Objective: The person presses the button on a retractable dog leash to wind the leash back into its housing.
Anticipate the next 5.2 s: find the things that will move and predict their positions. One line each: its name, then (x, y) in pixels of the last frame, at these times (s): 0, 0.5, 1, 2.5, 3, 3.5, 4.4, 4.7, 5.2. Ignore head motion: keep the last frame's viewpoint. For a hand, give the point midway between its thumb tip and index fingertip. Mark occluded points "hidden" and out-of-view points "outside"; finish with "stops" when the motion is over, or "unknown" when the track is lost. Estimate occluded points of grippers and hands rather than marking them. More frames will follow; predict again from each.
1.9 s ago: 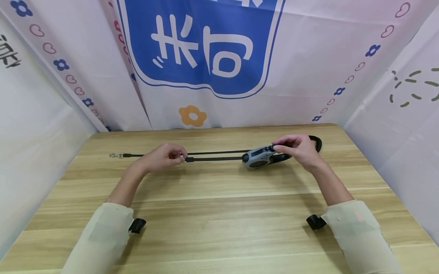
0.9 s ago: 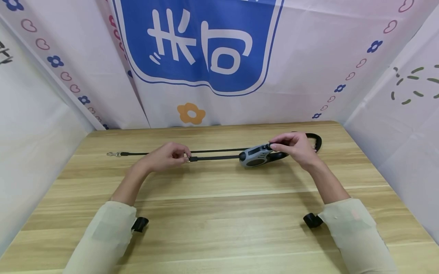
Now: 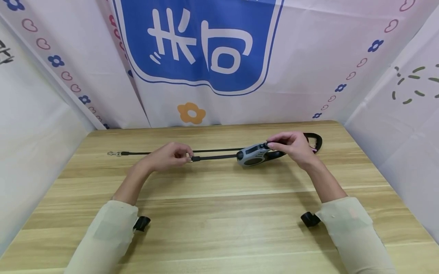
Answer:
left hand: (185, 160) (186, 160) (188, 159) (190, 160) (191, 160) (191, 160) (194, 162) stops

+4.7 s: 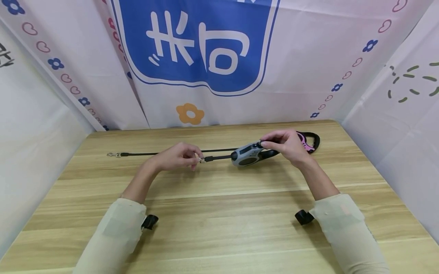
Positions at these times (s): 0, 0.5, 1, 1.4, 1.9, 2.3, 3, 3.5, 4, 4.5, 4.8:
left hand: (194, 161) (196, 160) (197, 160) (199, 160) (201, 160) (203, 160) (205, 160) (206, 161) (206, 164) stops
right hand: (255, 143) (255, 142) (254, 143) (252, 143) (251, 144) (250, 144) (248, 143) (248, 142) (247, 145) (247, 147) (249, 156)

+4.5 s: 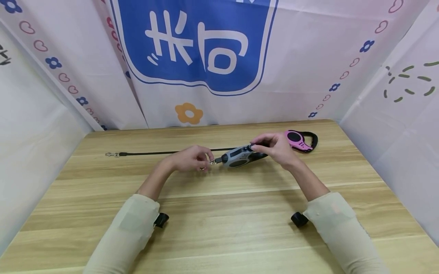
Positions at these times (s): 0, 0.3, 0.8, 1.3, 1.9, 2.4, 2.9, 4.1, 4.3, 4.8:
gray retractable dog leash: (241, 156) (242, 159) (242, 164) stops
left hand: (206, 164) (206, 165) (201, 170) (201, 171) (201, 173) (200, 173) (200, 172) (179, 160) (174, 158) (166, 156)
right hand: (246, 146) (248, 155) (246, 170) (245, 174) (244, 172) (243, 173) (244, 173) (274, 148) (277, 147) (285, 145)

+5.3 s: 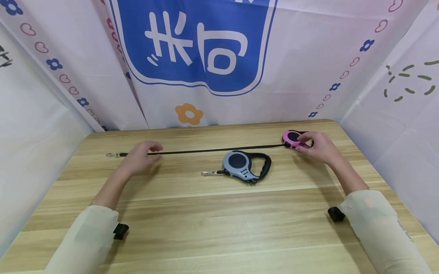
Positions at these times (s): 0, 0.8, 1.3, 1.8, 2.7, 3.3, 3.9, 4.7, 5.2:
pink retractable dog leash: (297, 139) (297, 139) (298, 140) (297, 139) (297, 139) (297, 139) (299, 135) (302, 133) (306, 138)
left hand: (157, 153) (139, 150) (130, 149) (119, 150) (111, 157) (107, 158) (104, 149) (97, 143) (94, 144)
right hand: (291, 145) (296, 147) (297, 149) (298, 150) (296, 152) (296, 149) (299, 140) (305, 133) (310, 132)

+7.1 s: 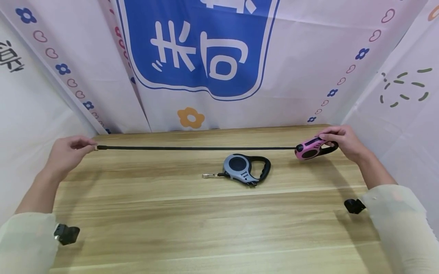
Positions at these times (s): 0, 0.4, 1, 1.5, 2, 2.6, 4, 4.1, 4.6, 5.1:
pink retractable dog leash: (313, 148) (312, 149) (313, 146) (313, 147) (309, 147) (306, 147) (299, 151) (298, 150) (296, 152) (292, 154)
left hand: (92, 147) (91, 150) (92, 150) (92, 151) (98, 153) (102, 153) (107, 155) (108, 155) (112, 155) (115, 155)
right hand: (312, 136) (313, 139) (313, 137) (313, 136) (310, 134) (307, 135) (300, 140) (300, 141) (299, 143) (294, 144)

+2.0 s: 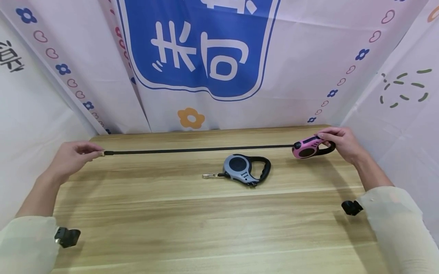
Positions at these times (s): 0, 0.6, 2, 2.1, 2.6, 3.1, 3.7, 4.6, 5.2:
pink retractable dog leash: (309, 148) (306, 147) (299, 151) (298, 150) (296, 153) (292, 154) (290, 157) (286, 156) (282, 156)
left hand: (98, 153) (102, 153) (107, 155) (108, 155) (112, 155) (115, 155) (118, 156) (121, 155) (126, 155)
right hand: (311, 135) (308, 135) (301, 141) (300, 141) (299, 143) (294, 144) (292, 146) (289, 146) (286, 146)

